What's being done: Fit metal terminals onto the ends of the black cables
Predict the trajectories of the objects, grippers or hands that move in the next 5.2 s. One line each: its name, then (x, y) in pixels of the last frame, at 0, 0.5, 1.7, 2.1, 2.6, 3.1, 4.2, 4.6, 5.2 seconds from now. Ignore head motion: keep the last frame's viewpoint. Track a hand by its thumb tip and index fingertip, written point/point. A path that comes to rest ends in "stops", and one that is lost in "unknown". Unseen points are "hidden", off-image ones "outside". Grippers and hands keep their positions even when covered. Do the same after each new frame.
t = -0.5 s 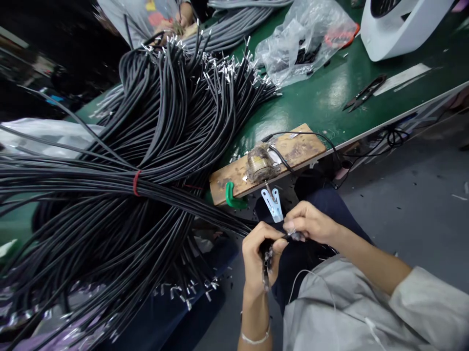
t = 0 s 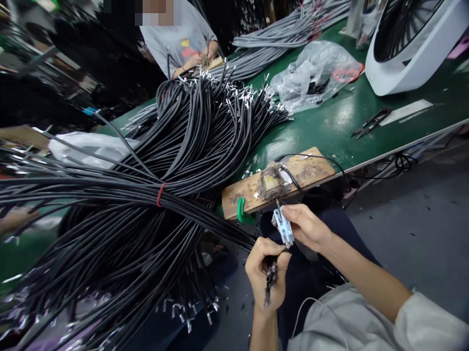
left hand: (288, 250)/(285, 257) (292, 260)/(291, 260) (293, 265)/(296, 268) (290, 262)/(290, 267) (284, 253)/(289, 263) (287, 250)/(291, 258) (288, 262)/(283, 265) (290, 249)/(290, 255) (295, 268)/(295, 262)
right hand: (281, 209)/(278, 227) (306, 213)/(297, 221) (287, 249)/(300, 260) (294, 255)/(292, 259) (295, 250)/(294, 255) (295, 245)/(296, 255) (280, 212)/(279, 232) (293, 206)/(282, 230) (292, 256)/(293, 259)

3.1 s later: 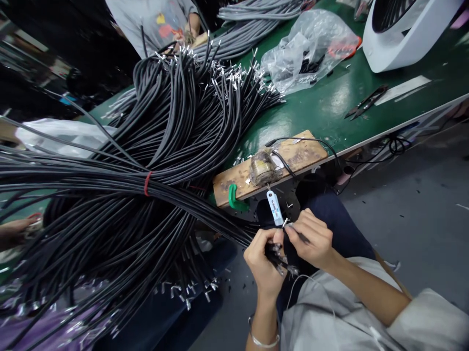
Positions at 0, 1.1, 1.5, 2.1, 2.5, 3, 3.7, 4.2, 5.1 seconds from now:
left hand: (280, 232)/(284, 240) (280, 242)/(275, 246) (282, 231)/(282, 236) (287, 248)/(288, 243) (280, 241)/(281, 245) (277, 237)/(279, 258) (285, 238)/(286, 243) (279, 235)/(284, 249) (291, 241)/(285, 248)
right hand: (288, 227)/(289, 237) (270, 195)/(272, 215) (285, 190)/(275, 213) (284, 237)/(285, 239) (285, 234)/(277, 239) (288, 236)/(281, 227) (287, 230)/(286, 233) (285, 229)/(293, 224) (283, 223)/(292, 232)

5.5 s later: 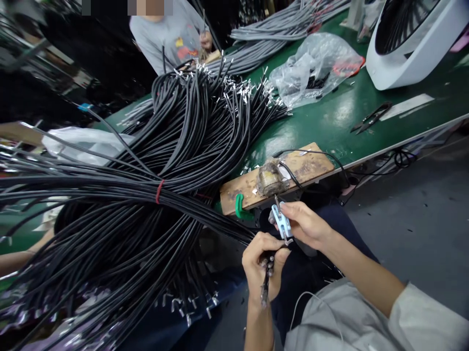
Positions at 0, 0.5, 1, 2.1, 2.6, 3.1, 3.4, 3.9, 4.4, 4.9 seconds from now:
left hand: (287, 248)/(286, 252) (291, 256)/(293, 259) (286, 263)/(291, 261) (290, 258)/(287, 273) (286, 252)/(290, 265) (284, 248)/(289, 260) (293, 252)/(293, 259) (287, 251)/(281, 259) (288, 251)/(288, 256) (290, 253)/(289, 255)
right hand: (280, 206)/(276, 224) (299, 213)/(291, 222) (291, 256)/(290, 259) (291, 247)/(291, 247) (300, 239)/(294, 233) (295, 246)/(291, 233) (297, 245)/(301, 259) (282, 203)/(273, 222) (303, 207)/(296, 217) (292, 236)/(295, 249)

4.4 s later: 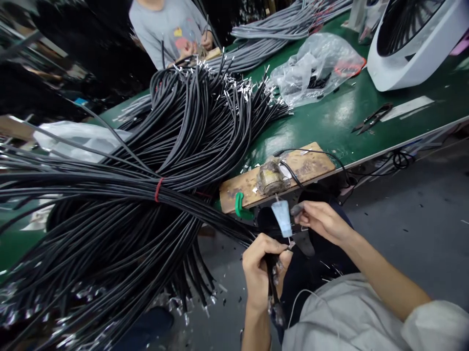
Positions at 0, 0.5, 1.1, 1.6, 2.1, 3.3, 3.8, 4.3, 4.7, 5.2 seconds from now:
left hand: (288, 250)/(288, 255) (290, 252)/(289, 253) (291, 250)/(296, 261) (290, 249)/(294, 268) (287, 243)/(293, 253) (299, 263)/(297, 268) (285, 255)/(290, 271) (297, 255)/(293, 262) (292, 244)/(288, 252) (294, 263)/(295, 258)
right hand: (304, 206)/(296, 216) (292, 235)/(296, 248) (297, 242)/(297, 226) (294, 249)/(306, 232) (293, 252)/(299, 230) (298, 252)/(307, 258) (298, 259)/(291, 258) (290, 220)/(297, 234) (282, 205)/(274, 221) (298, 221)/(296, 231)

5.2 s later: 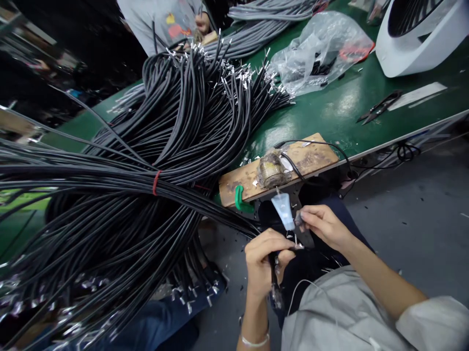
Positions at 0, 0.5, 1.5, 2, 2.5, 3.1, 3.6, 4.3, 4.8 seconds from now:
left hand: (295, 256)/(296, 250) (281, 253)/(283, 252) (286, 241)/(293, 256) (294, 238)/(295, 244) (290, 237)/(297, 247) (283, 235)/(288, 248) (299, 248)/(292, 254) (292, 237)/(286, 245) (294, 248)/(292, 252)
right hand: (299, 214)/(297, 224) (287, 257)/(285, 248) (304, 221)/(292, 227) (300, 229)/(306, 228) (299, 229)/(304, 223) (296, 236)/(303, 232) (302, 237)/(302, 252) (283, 198)/(277, 214) (305, 203)/(298, 211)

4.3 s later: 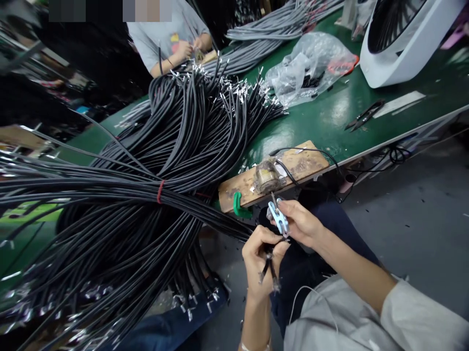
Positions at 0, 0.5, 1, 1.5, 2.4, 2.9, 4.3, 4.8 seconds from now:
left hand: (287, 240)/(282, 248) (289, 250)/(288, 255) (288, 255)/(294, 257) (287, 251)/(288, 249) (290, 250)/(293, 246) (289, 247)/(290, 248) (285, 241)/(281, 248) (273, 250)/(278, 255)
right hand: (276, 202)/(272, 218) (299, 207)/(294, 215) (289, 259)/(283, 260) (291, 238)/(293, 251) (291, 233)/(297, 239) (300, 233)/(299, 233) (277, 200)/(271, 219) (297, 215)/(294, 226)

